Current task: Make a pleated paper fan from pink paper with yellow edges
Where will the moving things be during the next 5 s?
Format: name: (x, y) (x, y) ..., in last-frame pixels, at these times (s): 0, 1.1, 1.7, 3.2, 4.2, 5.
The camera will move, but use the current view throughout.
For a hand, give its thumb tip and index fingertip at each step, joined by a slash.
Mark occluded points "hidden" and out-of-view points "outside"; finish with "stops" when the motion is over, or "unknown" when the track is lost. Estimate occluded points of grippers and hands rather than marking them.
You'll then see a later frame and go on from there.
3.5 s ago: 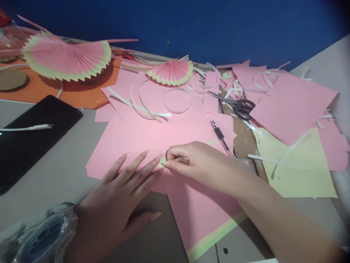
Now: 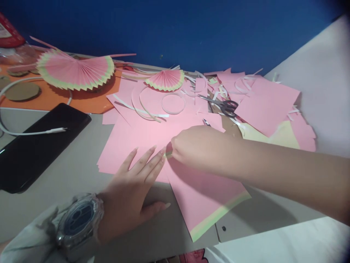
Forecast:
pink paper sheet with yellow edges: (201, 186) (197, 183) (198, 183) (197, 189) (201, 192) (206, 195)
left hand: (168, 201)/(167, 158) (167, 206)/(169, 159) (171, 190)/(177, 155) (164, 201)/(166, 162) (174, 215)/(177, 173) (171, 206)/(176, 172)
right hand: (172, 151)/(185, 160) (176, 155)/(183, 162) (176, 155)/(182, 161) (180, 152)/(184, 159) (182, 152)/(199, 172) (180, 160)/(192, 174)

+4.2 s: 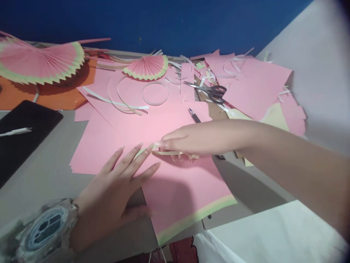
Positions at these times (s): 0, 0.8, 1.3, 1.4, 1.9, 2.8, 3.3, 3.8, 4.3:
pink paper sheet with yellow edges: (180, 184) (184, 186) (177, 186) (177, 185) (176, 184) stops
left hand: (155, 209)/(159, 166) (153, 200)/(159, 166) (152, 198)/(158, 166) (152, 197)/(158, 165) (151, 197)/(160, 166) (152, 198)/(148, 151) (150, 199)/(148, 152) (151, 190)/(152, 149) (150, 190)/(150, 148)
right hand: (157, 145)/(178, 163) (154, 153)/(170, 166) (158, 148)/(175, 160) (159, 144)/(177, 156) (160, 146)/(173, 152) (167, 145)/(177, 154) (168, 145)/(176, 153) (170, 147)/(177, 156) (167, 146)/(173, 155)

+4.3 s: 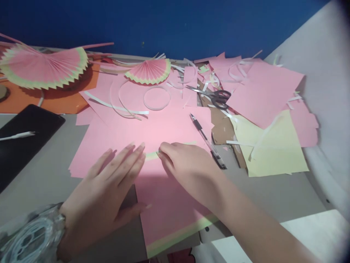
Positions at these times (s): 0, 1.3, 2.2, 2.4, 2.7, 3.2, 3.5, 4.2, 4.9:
left hand: (147, 197)/(149, 155) (148, 200)/(154, 161) (164, 199)/(162, 153) stops
right hand: (165, 152)/(172, 162) (168, 154)/(170, 163) (177, 146)/(172, 149) (181, 140)/(173, 142) (185, 132)/(181, 132) (198, 132)/(197, 130) (183, 149)/(184, 145) (179, 155)/(188, 152) (182, 146)/(190, 156)

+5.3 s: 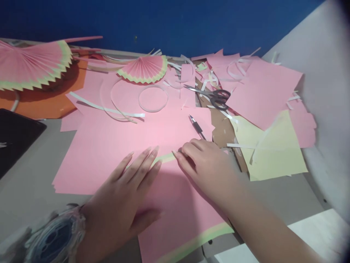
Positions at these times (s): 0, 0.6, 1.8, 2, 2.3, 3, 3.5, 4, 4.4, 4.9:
pink paper sheet with yellow edges: (175, 200) (175, 196) (166, 208) (166, 209) (165, 209) (167, 208) (167, 208) (166, 209) (162, 215) (162, 215)
left hand: (163, 208)/(162, 163) (161, 208)/(159, 160) (167, 221)/(167, 167) unknown
right hand: (179, 152)/(184, 158) (181, 151)/(184, 159) (176, 158)/(180, 166) (174, 160)/(180, 164) (185, 152)/(192, 161) (185, 155)/(189, 158) (189, 151)/(185, 147) (189, 154)/(195, 160) (183, 162)/(188, 169) (185, 158)/(185, 155)

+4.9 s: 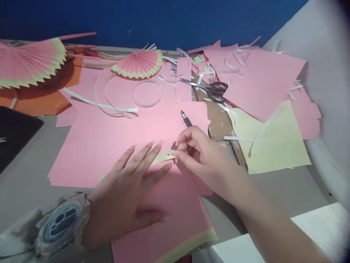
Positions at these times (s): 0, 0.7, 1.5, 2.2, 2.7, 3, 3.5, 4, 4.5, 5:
pink paper sheet with yellow edges: (154, 205) (151, 204) (152, 203) (151, 207) (149, 208) (149, 208) (149, 207) (158, 203) (155, 210) (151, 186)
black pen: (188, 123) (188, 123) (188, 123) (188, 123) (188, 123) (202, 136) stops
left hand: (167, 215)/(173, 165) (161, 209)/(166, 163) (157, 208)/(163, 162) (160, 214)/(162, 161) (160, 213)/(162, 161) (158, 210)/(160, 160) (157, 210)/(156, 159) (148, 187)/(146, 155) (142, 169)/(139, 176) (128, 153)/(119, 170)
right hand: (178, 150)/(178, 147) (175, 152)/(170, 152) (176, 153)/(170, 155) (176, 155)/(170, 155) (182, 146)/(178, 146) (165, 154)/(167, 144) (177, 146)/(171, 138) (177, 143)/(170, 136) (161, 165)/(159, 161) (184, 135)/(180, 141)

